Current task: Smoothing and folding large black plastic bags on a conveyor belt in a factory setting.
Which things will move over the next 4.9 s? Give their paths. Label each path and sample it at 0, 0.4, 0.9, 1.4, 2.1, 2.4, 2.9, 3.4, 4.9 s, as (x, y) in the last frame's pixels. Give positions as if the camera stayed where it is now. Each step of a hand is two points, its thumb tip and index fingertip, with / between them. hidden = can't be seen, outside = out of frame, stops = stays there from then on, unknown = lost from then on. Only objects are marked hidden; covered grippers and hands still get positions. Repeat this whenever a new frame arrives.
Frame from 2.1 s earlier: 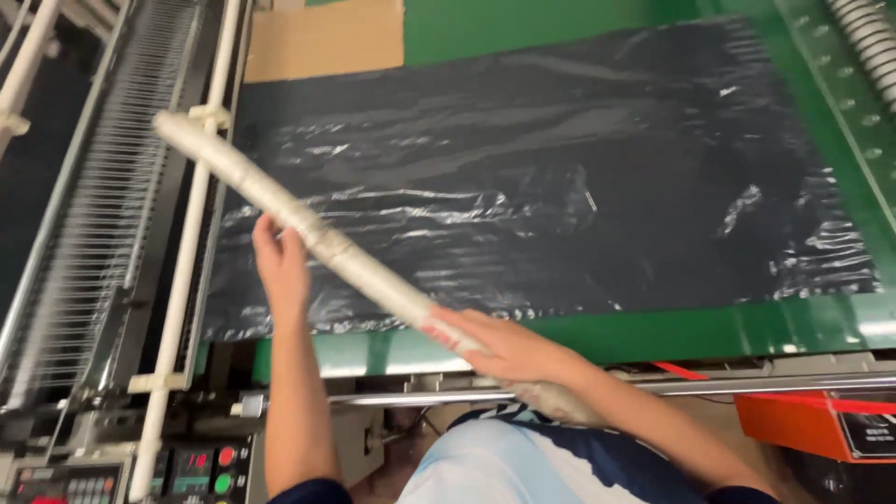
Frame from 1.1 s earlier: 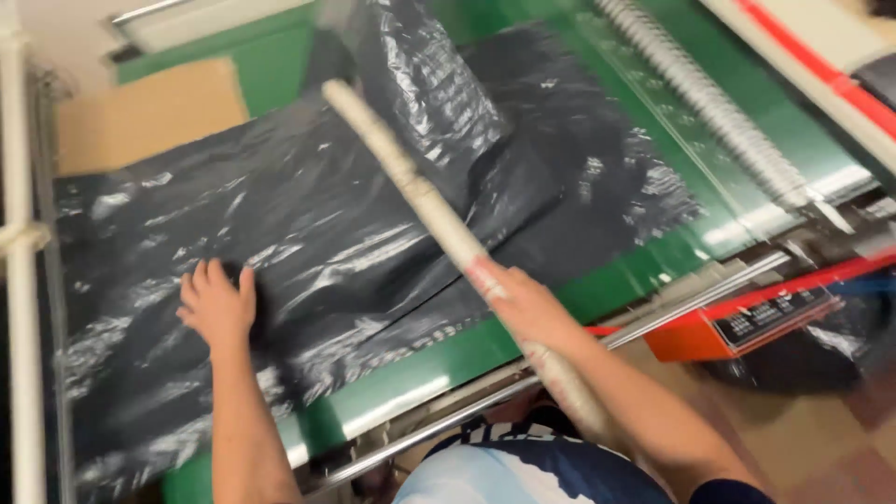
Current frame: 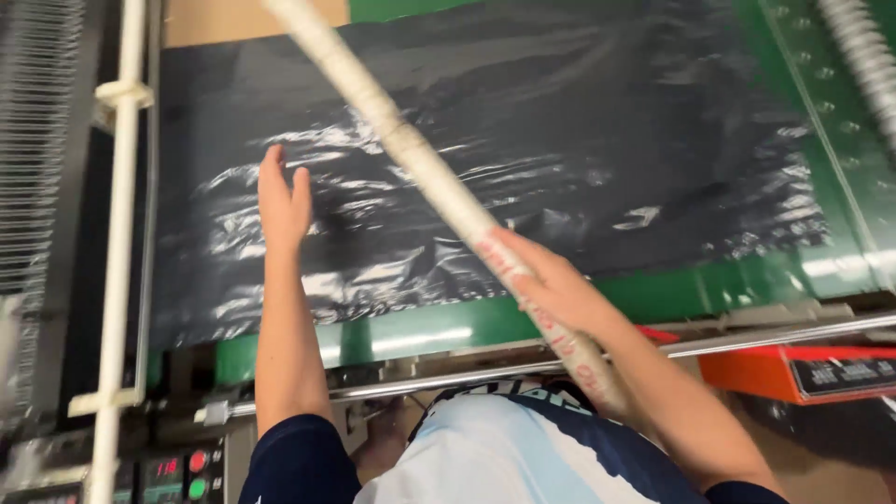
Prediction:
long white wrapped stick: (448, 196) (357, 254) (746, 245) (554, 202) (377, 256) (651, 250) (727, 282) (359, 251) (625, 201)
left hand: (301, 171)/(277, 147) (239, 199)/(223, 181) (359, 162)/(329, 149) (340, 153)/(313, 142) (223, 174)/(206, 167) (355, 173)/(326, 157) (416, 172)/(387, 154) (225, 169)/(219, 157) (371, 163)/(345, 141)
right hand: (518, 280)/(497, 231) (444, 314)/(413, 277) (741, 263)/(757, 225) (588, 283)/(582, 230) (441, 310)/(415, 273) (653, 254)/(654, 223) (712, 255)/(727, 212) (450, 318)/(419, 278) (639, 269)/(640, 218)

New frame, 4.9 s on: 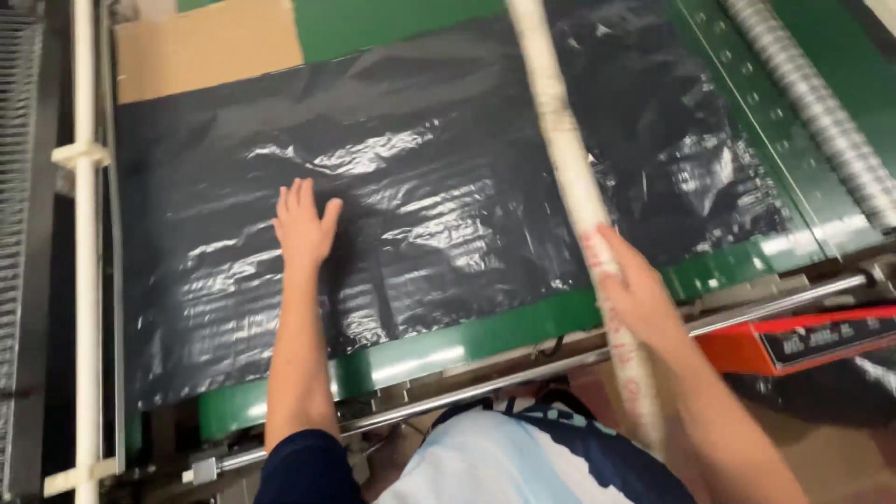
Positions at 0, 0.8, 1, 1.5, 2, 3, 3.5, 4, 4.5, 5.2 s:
long white wrapped stick: (585, 210) (564, 251) (678, 256) (544, 255) (302, 322) (676, 288) (334, 266) (436, 269) (709, 268) (371, 262)
left hand: (337, 200)/(309, 182) (295, 205)/(267, 196) (341, 209)/(312, 195) (317, 201)/(296, 190) (189, 272)/(170, 260) (373, 213)/(343, 194) (195, 240)/(198, 220) (259, 222)/(242, 218) (403, 213)/(376, 190) (221, 215)/(221, 205)
right hand: (607, 273)/(601, 225) (558, 247)/(555, 225) (672, 240)/(672, 209) (557, 274)/(545, 234) (390, 364)/(348, 336) (656, 256)/(675, 219) (418, 337)/(393, 295) (464, 311)/(448, 273) (698, 265)/(716, 229) (464, 343)/(436, 302)

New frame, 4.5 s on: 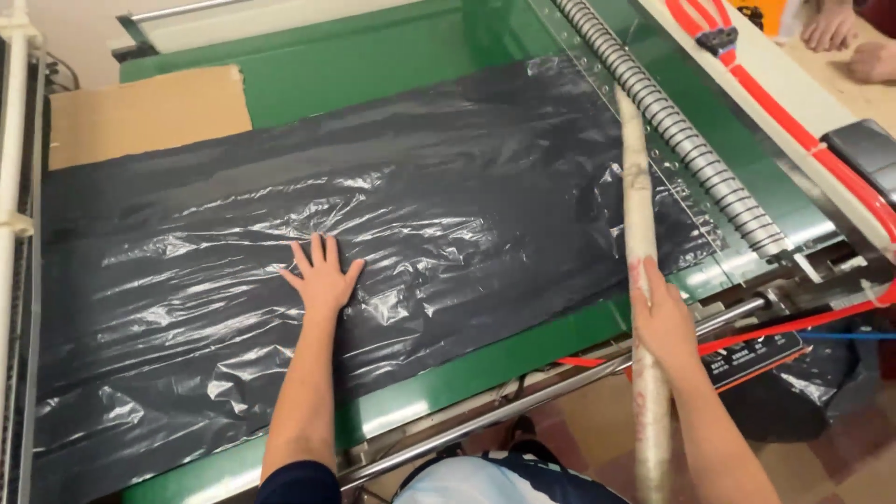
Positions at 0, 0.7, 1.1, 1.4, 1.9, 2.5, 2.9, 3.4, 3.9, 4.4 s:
long white wrapped stick: (644, 294) (299, 331) (359, 343) (578, 310) (595, 301) (246, 401) (463, 310) (648, 291) (385, 305) (223, 444)
left hand: (359, 260)/(331, 240) (166, 271)/(166, 261) (182, 291)/(169, 288) (288, 263)/(256, 253) (328, 249)/(300, 239) (58, 331)/(67, 310) (223, 280)/(201, 280) (362, 272)/(331, 251) (274, 282)/(246, 261) (119, 361)/(73, 352)
right hand: (635, 292)/(645, 259) (425, 384)/(396, 344) (433, 376)/(411, 340) (585, 311)/(583, 278) (592, 293)/(594, 266) (375, 418)/(347, 384) (474, 330)/(460, 302) (636, 313)/(645, 278) (485, 363)/(456, 316) (366, 435)/(324, 407)

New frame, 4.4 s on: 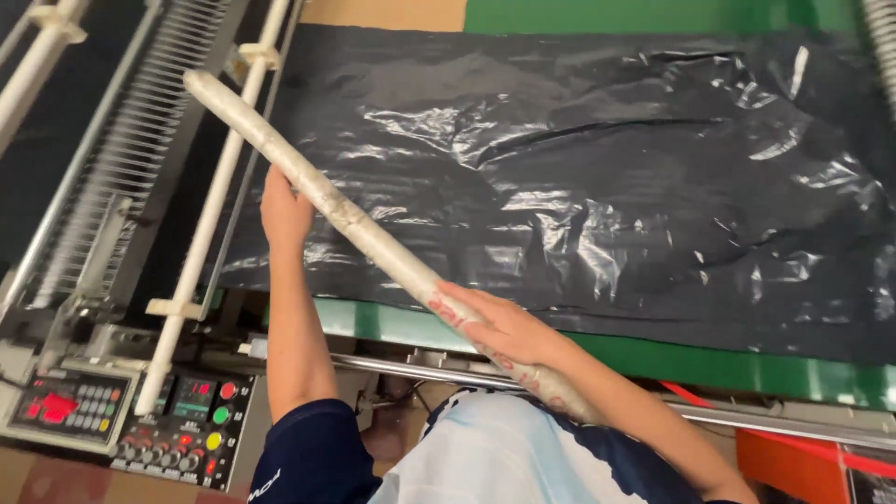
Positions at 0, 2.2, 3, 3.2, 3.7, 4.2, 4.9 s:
long white wrapped stick: (385, 255) (601, 304) (751, 328) stops
stack of black plastic bags: (560, 189) (560, 189) (560, 189) (560, 189) (565, 150) (572, 144) (591, 149)
left hand: (311, 178)/(285, 158) (543, 338)/(536, 273) (629, 263)/(637, 242) (736, 141)/(745, 136) (710, 116)/(711, 116) (673, 94)/(668, 96) (820, 136)/(807, 76)
right hand: (470, 326)/(444, 287) outside (853, 503)/outside (843, 389)/(851, 424) (854, 268)/(869, 249) (864, 292)/(890, 269) (821, 287)/(850, 260)

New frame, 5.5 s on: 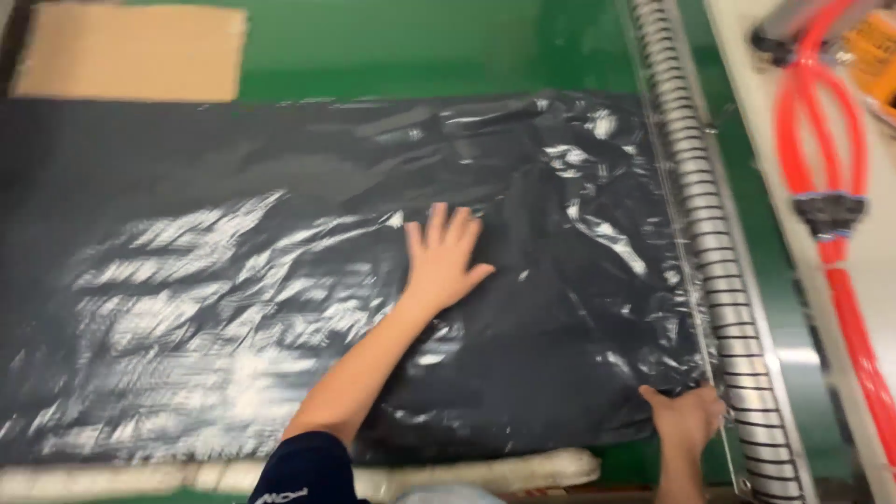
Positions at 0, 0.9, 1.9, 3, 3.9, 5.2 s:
stack of black plastic bags: (329, 280) (205, 301) (227, 285) (385, 287) (405, 267) (388, 221)
left hand: (490, 270)/(476, 223) (328, 300)/(310, 270) (174, 305)/(181, 302) (186, 430)/(185, 437) (265, 204)/(260, 206) (173, 357)/(191, 363)
right hand: (641, 389)/(708, 393) (438, 237)/(448, 226) (396, 114)/(416, 99) (590, 387)/(614, 365) (579, 256)/(569, 263) (610, 327)/(617, 336)

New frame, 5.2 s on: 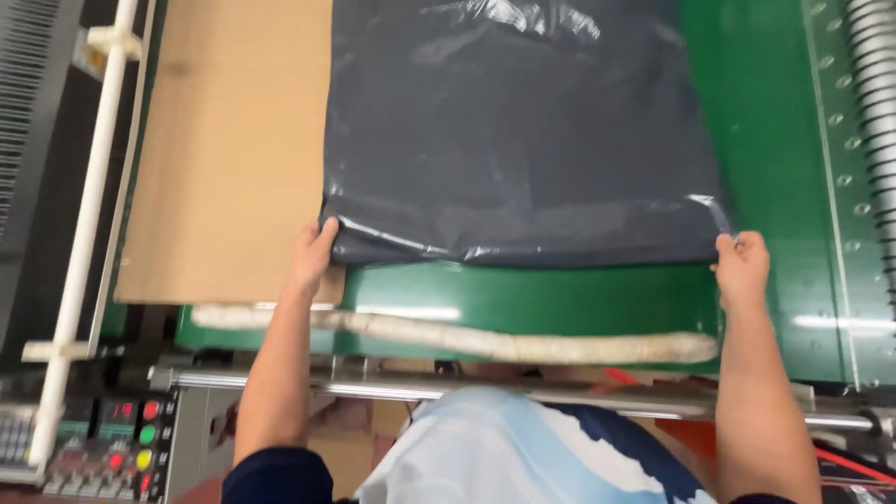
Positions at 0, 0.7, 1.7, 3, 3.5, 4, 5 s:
stack of black plastic bags: (518, 112) (514, 145) (504, 157) (517, 131) (523, 188) (526, 184) (535, 197)
left hand: (333, 219)/(342, 229) (316, 249)/(308, 275) (493, 204)/(493, 166) (453, 18)/(477, 48) (347, 66)/(351, 78) (369, 76)/(371, 47) (345, 236)/(351, 248)
right hand: (723, 235)/(730, 243) (699, 277)/(713, 278) (503, 227)/(500, 189) outside (693, 117)/(700, 100) (663, 78)/(650, 51) (708, 262)/(688, 254)

